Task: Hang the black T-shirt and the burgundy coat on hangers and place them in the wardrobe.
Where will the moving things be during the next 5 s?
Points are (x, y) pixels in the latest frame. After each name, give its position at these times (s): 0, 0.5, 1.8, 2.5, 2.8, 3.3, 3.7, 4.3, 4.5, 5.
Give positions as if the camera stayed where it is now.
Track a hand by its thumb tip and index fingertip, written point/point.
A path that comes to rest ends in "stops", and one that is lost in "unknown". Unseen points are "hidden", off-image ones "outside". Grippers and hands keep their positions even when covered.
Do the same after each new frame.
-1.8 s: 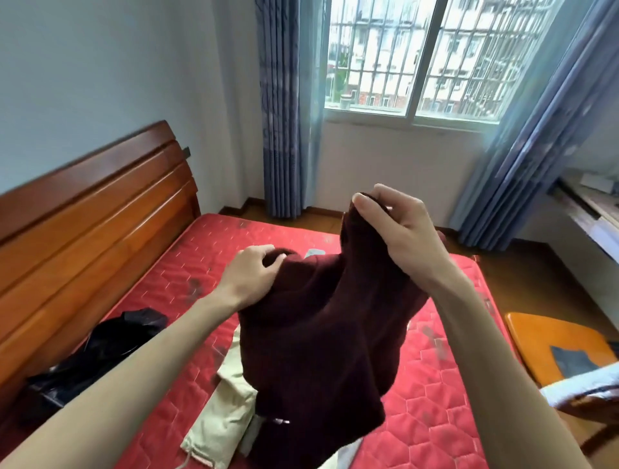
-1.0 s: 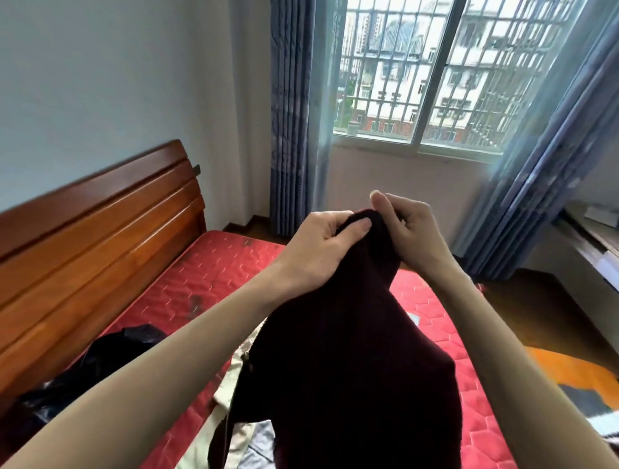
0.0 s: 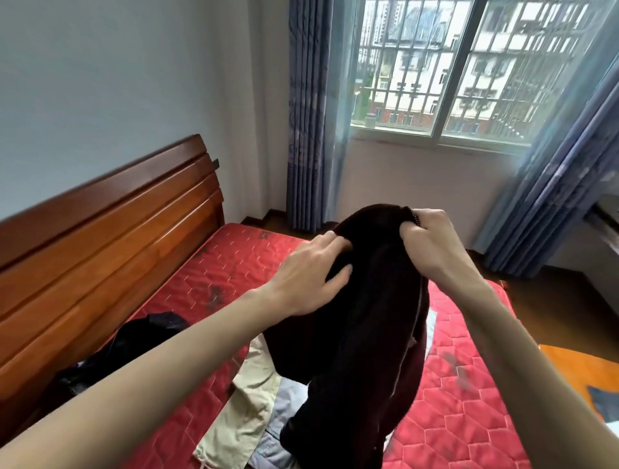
burgundy coat: (358, 338) (392, 334) (331, 361) (298, 371) (319, 377) (310, 374) (291, 382) outside outside hidden
left hand: (349, 265)/(352, 245) (349, 307)/(355, 291) (347, 281)/(348, 272) (308, 296)/(306, 275) (293, 326)/(284, 288) (272, 297)/(266, 272) (260, 263)/(268, 261) (198, 362)/(134, 362) (118, 442)/outside unknown
right hand: (408, 231)/(413, 239) (429, 231)/(439, 217) (420, 286)/(404, 259) (334, 282)/(329, 275) (338, 278)/(336, 272) (407, 265)/(401, 253) (415, 268)/(406, 260) (360, 292)/(364, 303) (322, 298)/(324, 319) unknown

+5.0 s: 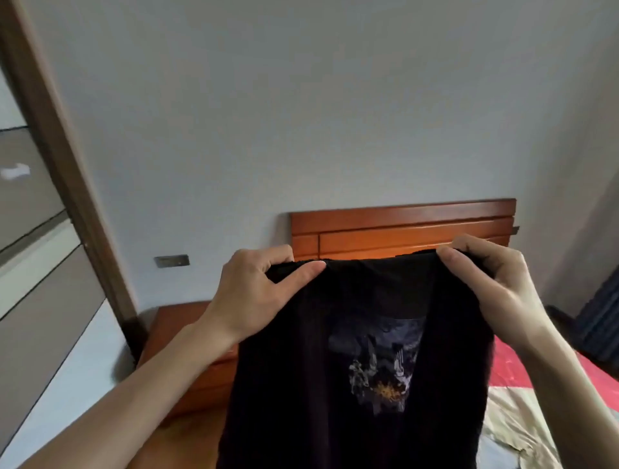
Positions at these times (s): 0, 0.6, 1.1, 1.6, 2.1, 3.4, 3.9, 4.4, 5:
burgundy coat: (358, 367) outside hidden hidden hidden hidden hidden hidden hidden
left hand: (321, 265)/(279, 288) outside unknown
right hand: (443, 249)/(443, 277) (91, 303)/(107, 325) outside unknown

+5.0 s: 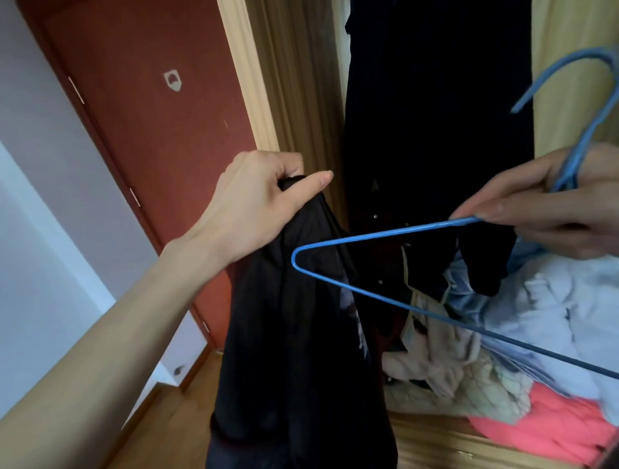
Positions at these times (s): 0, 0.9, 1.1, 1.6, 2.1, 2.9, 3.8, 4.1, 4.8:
burgundy coat: hidden (362, 443) (362, 451) (357, 451) (310, 464) (304, 452) (301, 435) (323, 453) outside
blue wire hanger: hidden (418, 367) (417, 365) (421, 366) (378, 357) (273, 355) (296, 315) (320, 320) (395, 380)

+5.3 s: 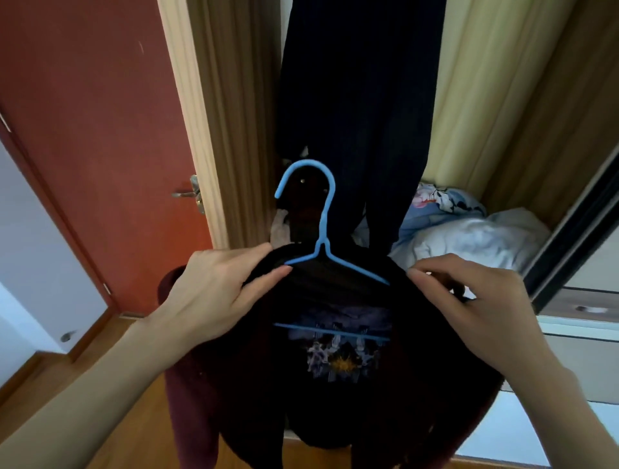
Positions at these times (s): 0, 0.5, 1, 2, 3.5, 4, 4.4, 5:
burgundy coat: (324, 372) (298, 365) (302, 343) (470, 292) (543, 76) outside outside outside
blue wire hanger: (327, 285) (328, 262) (329, 233) (596, 112) outside outside outside outside
left hand: (284, 260)/(265, 269) (289, 259)/(264, 280) (280, 224)/(254, 256) (503, 149)/(463, 156) outside outside outside outside
right hand: (411, 274)/(409, 272) (388, 281)/(406, 291) (409, 239)/(404, 238) (584, 164)/(612, 170) outside outside outside outside

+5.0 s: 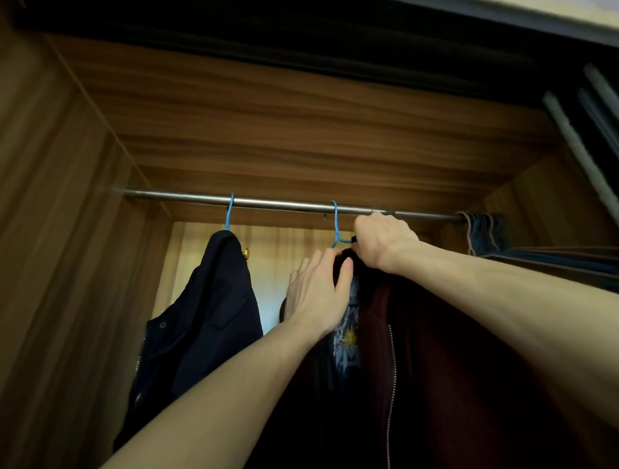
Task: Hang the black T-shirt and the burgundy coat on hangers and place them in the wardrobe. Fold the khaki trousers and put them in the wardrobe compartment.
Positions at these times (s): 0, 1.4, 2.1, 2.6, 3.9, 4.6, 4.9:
burgundy coat: (387, 377) outside outside hidden hidden hidden hidden
blue wire hanger: (340, 253) (305, 306) hidden hidden hidden hidden hidden

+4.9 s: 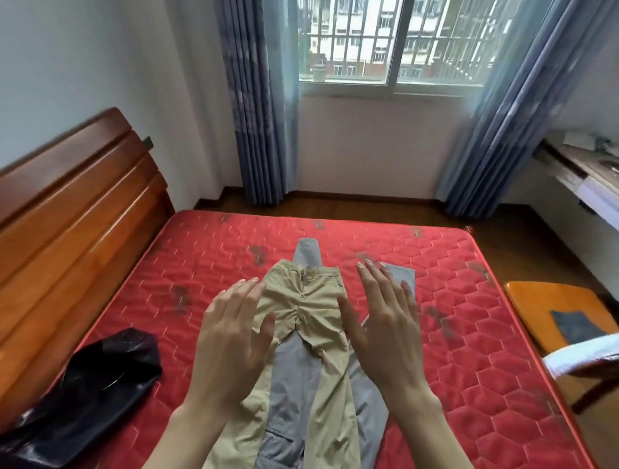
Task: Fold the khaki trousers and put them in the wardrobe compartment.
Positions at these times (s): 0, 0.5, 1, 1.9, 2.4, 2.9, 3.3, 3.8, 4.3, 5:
khaki trousers: (302, 324) (302, 324) (302, 324) (292, 323) (288, 389) (287, 389) (286, 389) (293, 375) (293, 391) (397, 354)
left hand: (272, 313)/(265, 287) (275, 271)/(273, 261) (285, 299)/(283, 292) (279, 333)/(277, 334) (282, 414)/(274, 415) (269, 335)/(256, 325) (266, 333)/(264, 337) (268, 333)/(267, 338) (246, 332)/(241, 341) (236, 135)/(255, 144)
right hand: (342, 297)/(360, 266) (327, 268)/(344, 251) (323, 297)/(334, 286) (333, 325)/(333, 328) (325, 407)/(330, 407) (327, 348)/(342, 347) (327, 351)/(334, 351) (331, 334)/(329, 338) (346, 334)/(354, 336) outside

